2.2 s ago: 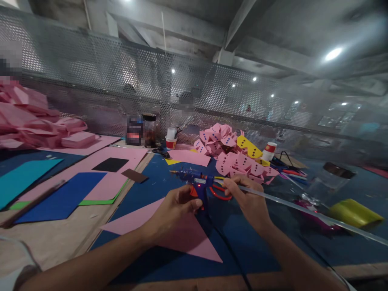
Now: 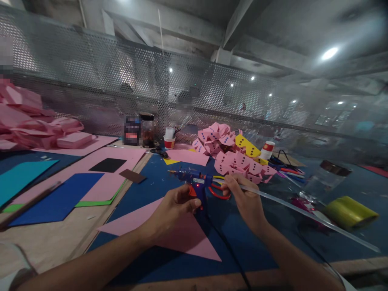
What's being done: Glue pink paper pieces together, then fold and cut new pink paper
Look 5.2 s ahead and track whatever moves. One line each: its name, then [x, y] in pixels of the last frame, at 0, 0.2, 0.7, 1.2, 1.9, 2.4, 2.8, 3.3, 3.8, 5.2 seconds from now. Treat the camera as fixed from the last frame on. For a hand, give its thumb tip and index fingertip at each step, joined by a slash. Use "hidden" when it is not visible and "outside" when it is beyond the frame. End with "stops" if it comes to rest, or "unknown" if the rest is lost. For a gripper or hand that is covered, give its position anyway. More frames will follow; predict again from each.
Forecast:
long translucent glue stick: [294, 207] [294, 209] [294, 219] [295, 215] [294, 215] [294, 214] [294, 212] [294, 211] [294, 210] [289, 221]
right hand: [226, 175]/[222, 188] [227, 176]/[222, 188] [224, 181]/[224, 193] [224, 179]/[222, 192] [224, 178]/[220, 192] [224, 178]/[220, 193] [223, 178]/[220, 193] [224, 177]/[220, 193] [223, 177]/[221, 194] [220, 180]/[218, 191]

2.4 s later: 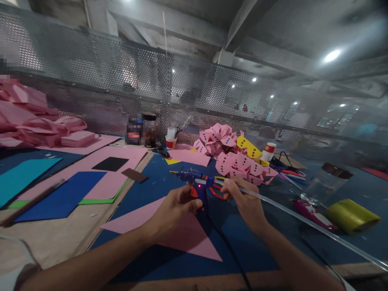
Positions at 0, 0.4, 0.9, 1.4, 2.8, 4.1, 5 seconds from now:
blue hot glue gun: [198, 180] [198, 180] [198, 180] [197, 180] [195, 179] [221, 171] [209, 184]
long translucent glue stick: [296, 215] [296, 213] [296, 212] [296, 211] [291, 222] [292, 216] [278, 205]
left hand: [208, 202]/[202, 201] [208, 202]/[204, 200] [208, 203]/[203, 200] [208, 202]/[203, 201] [207, 198]/[202, 196] [193, 189]/[190, 190] [179, 197]/[174, 200]
right hand: [225, 178]/[222, 194] [225, 178]/[221, 194] [225, 178]/[221, 194] [225, 177]/[222, 194] [222, 180]/[220, 192] [219, 180]/[212, 194] [202, 193]/[201, 196]

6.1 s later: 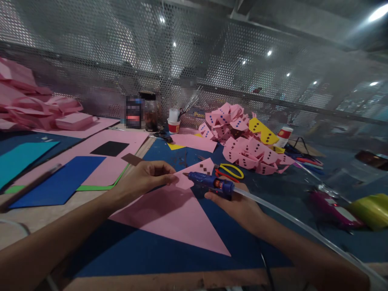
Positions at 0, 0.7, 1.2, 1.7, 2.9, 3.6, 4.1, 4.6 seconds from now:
blue hot glue gun: [213, 184] [213, 185] [212, 185] [212, 185] [211, 186] [210, 187] [210, 187] [219, 177]
long translucent glue stick: [297, 221] [298, 227] [299, 228] [300, 228] [297, 231] [296, 236] [296, 236] [301, 211]
right hand: [205, 193]/[209, 191] [206, 194]/[207, 188] [205, 195]/[208, 191] [206, 194]/[209, 190] [209, 194]/[215, 195] [212, 194]/[220, 198] [213, 194]/[220, 197] [208, 187]/[213, 192]

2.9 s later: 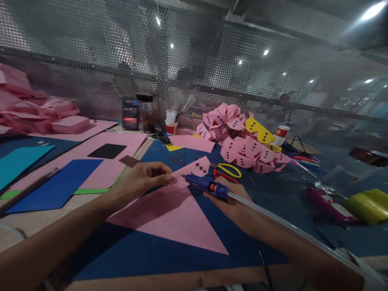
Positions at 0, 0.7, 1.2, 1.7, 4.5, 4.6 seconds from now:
blue hot glue gun: [209, 186] [207, 187] [207, 187] [216, 177] [210, 171] [211, 171]
long translucent glue stick: [292, 228] [292, 233] [292, 233] [295, 208] [264, 177] [266, 179]
right hand: [207, 194]/[213, 195] [210, 193]/[217, 197] [210, 193]/[218, 197] [205, 186]/[210, 192] [202, 179]/[204, 181] [202, 179]/[205, 180]

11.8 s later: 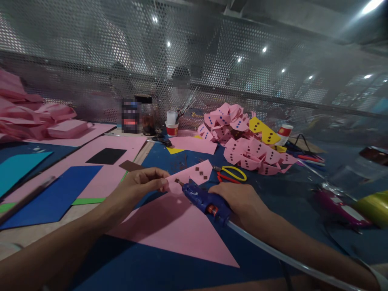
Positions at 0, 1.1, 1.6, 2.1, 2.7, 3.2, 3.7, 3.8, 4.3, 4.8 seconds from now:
blue hot glue gun: [208, 202] [210, 192] [206, 198] stops
long translucent glue stick: [296, 264] [296, 233] [293, 248] stops
small pink paper cutout with diamond pattern: [188, 175] [181, 167] [185, 172] stops
tiny brown paper diamond: [177, 180] [171, 172] [175, 178] stops
left hand: [169, 181]/[169, 181] [166, 173]/[163, 177] [170, 178]/[169, 180] stops

